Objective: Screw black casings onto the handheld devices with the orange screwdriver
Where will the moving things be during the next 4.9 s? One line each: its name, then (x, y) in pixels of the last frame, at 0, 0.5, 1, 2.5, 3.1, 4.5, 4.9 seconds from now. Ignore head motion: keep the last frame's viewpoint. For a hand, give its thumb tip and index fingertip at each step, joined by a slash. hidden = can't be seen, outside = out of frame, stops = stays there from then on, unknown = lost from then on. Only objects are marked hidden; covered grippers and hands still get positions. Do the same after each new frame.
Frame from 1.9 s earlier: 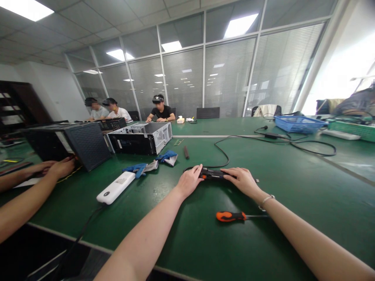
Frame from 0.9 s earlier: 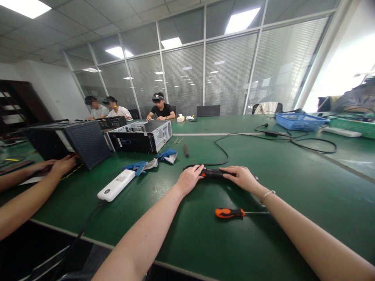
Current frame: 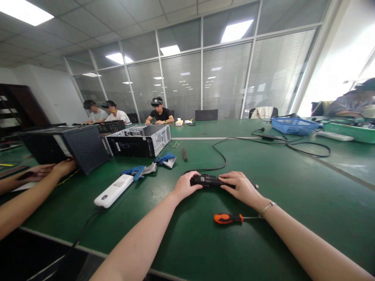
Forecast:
orange and black screwdriver: (234, 219) (228, 219) (228, 181) (213, 177) (216, 180) stops
left hand: (202, 187)/(200, 175) (202, 190)/(202, 176) (205, 193)/(205, 179) (206, 196)/(207, 180) stops
right hand: (222, 186)/(217, 180) (224, 227)/(218, 217) (230, 185)/(230, 170) (214, 183)/(211, 167) (219, 185)/(214, 171) (219, 186)/(215, 173) (217, 189)/(213, 175)

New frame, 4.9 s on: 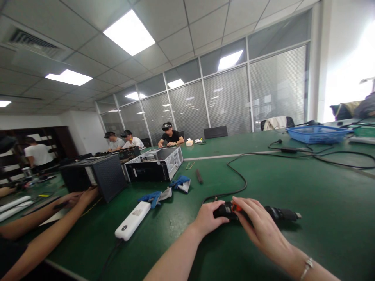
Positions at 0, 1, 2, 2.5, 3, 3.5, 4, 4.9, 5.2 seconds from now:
black corded handheld device: (248, 212) (249, 212) (248, 213) (260, 223) stops
orange and black screwdriver: (237, 208) (237, 208) (249, 195) (243, 193) (240, 194) (243, 197) stops
left hand: (231, 224)/(228, 204) (231, 224)/(228, 204) (231, 224)/(229, 205) (236, 232)/(235, 214) stops
right hand: (241, 215)/(232, 199) (240, 215)/(235, 196) (250, 202)/(253, 184) (245, 201)/(244, 180) (244, 202)/(241, 182) (243, 203)/(240, 187) stops

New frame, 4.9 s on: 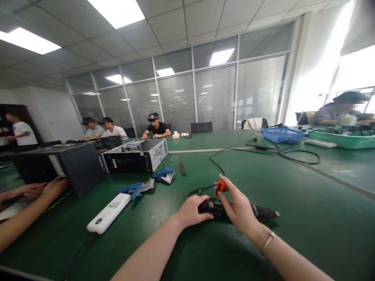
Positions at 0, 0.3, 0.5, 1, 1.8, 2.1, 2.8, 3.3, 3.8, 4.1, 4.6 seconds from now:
orange and black screwdriver: (220, 187) (221, 187) (220, 189) (220, 190) (222, 192) (221, 195) (221, 198) (220, 199) stops
right hand: (222, 194)/(219, 177) (222, 193)/(220, 177) (220, 196)/(218, 178) (221, 195)/(217, 179) (223, 198)/(222, 182) (222, 203)/(222, 186) (222, 205)/(220, 189) (222, 205)/(219, 191) (219, 203)/(213, 189) stops

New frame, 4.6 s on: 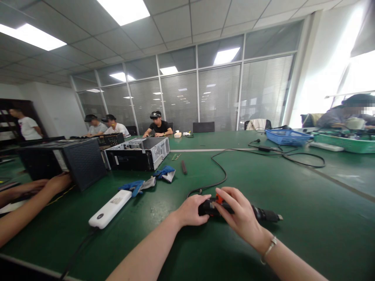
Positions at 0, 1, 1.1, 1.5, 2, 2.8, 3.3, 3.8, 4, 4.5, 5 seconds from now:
black corded handheld device: (234, 210) (235, 210) (235, 210) (235, 210) (235, 210) (234, 210) (240, 211) stops
orange and black screwdriver: (219, 200) (220, 195) (222, 194) (222, 195) (222, 194) (227, 191) (218, 195) (212, 196) stops
left hand: (209, 218)/(213, 197) (208, 219)/(213, 198) (208, 219)/(213, 198) (208, 219)/(214, 198) (209, 219)/(213, 197) (210, 215)/(210, 198) (219, 220)/(218, 208) (219, 218)/(215, 213) stops
right hand: (220, 203)/(216, 189) (222, 202)/(218, 185) (223, 203)/(219, 184) (223, 202)/(219, 184) (223, 202)/(220, 183) (226, 196)/(232, 179) (221, 201)/(220, 185) (215, 202)/(208, 186) stops

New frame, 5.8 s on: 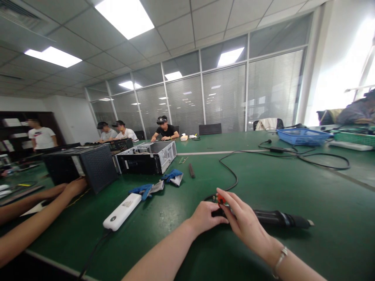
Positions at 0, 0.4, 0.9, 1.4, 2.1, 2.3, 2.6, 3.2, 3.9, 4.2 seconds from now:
orange and black screwdriver: (221, 201) (221, 201) (220, 202) (221, 202) (220, 201) (221, 201) (221, 201) (229, 204) (233, 256) (239, 255)
left hand: (229, 222)/(226, 217) (229, 223)/(225, 217) (227, 221)/(225, 218) (228, 222)/(226, 218) (228, 222)/(226, 218) (229, 223)/(226, 217) (228, 222)/(224, 218) (229, 223)/(226, 217) (229, 224)/(227, 206) (229, 224)/(227, 206)
right hand: (226, 207)/(217, 190) (226, 207)/(216, 192) (224, 208)/(216, 192) (225, 207)/(216, 192) (225, 208)/(217, 192) (225, 207)/(217, 192) (224, 208)/(216, 192) (232, 212)/(232, 199) (239, 257)/(215, 246) (240, 229)/(229, 213)

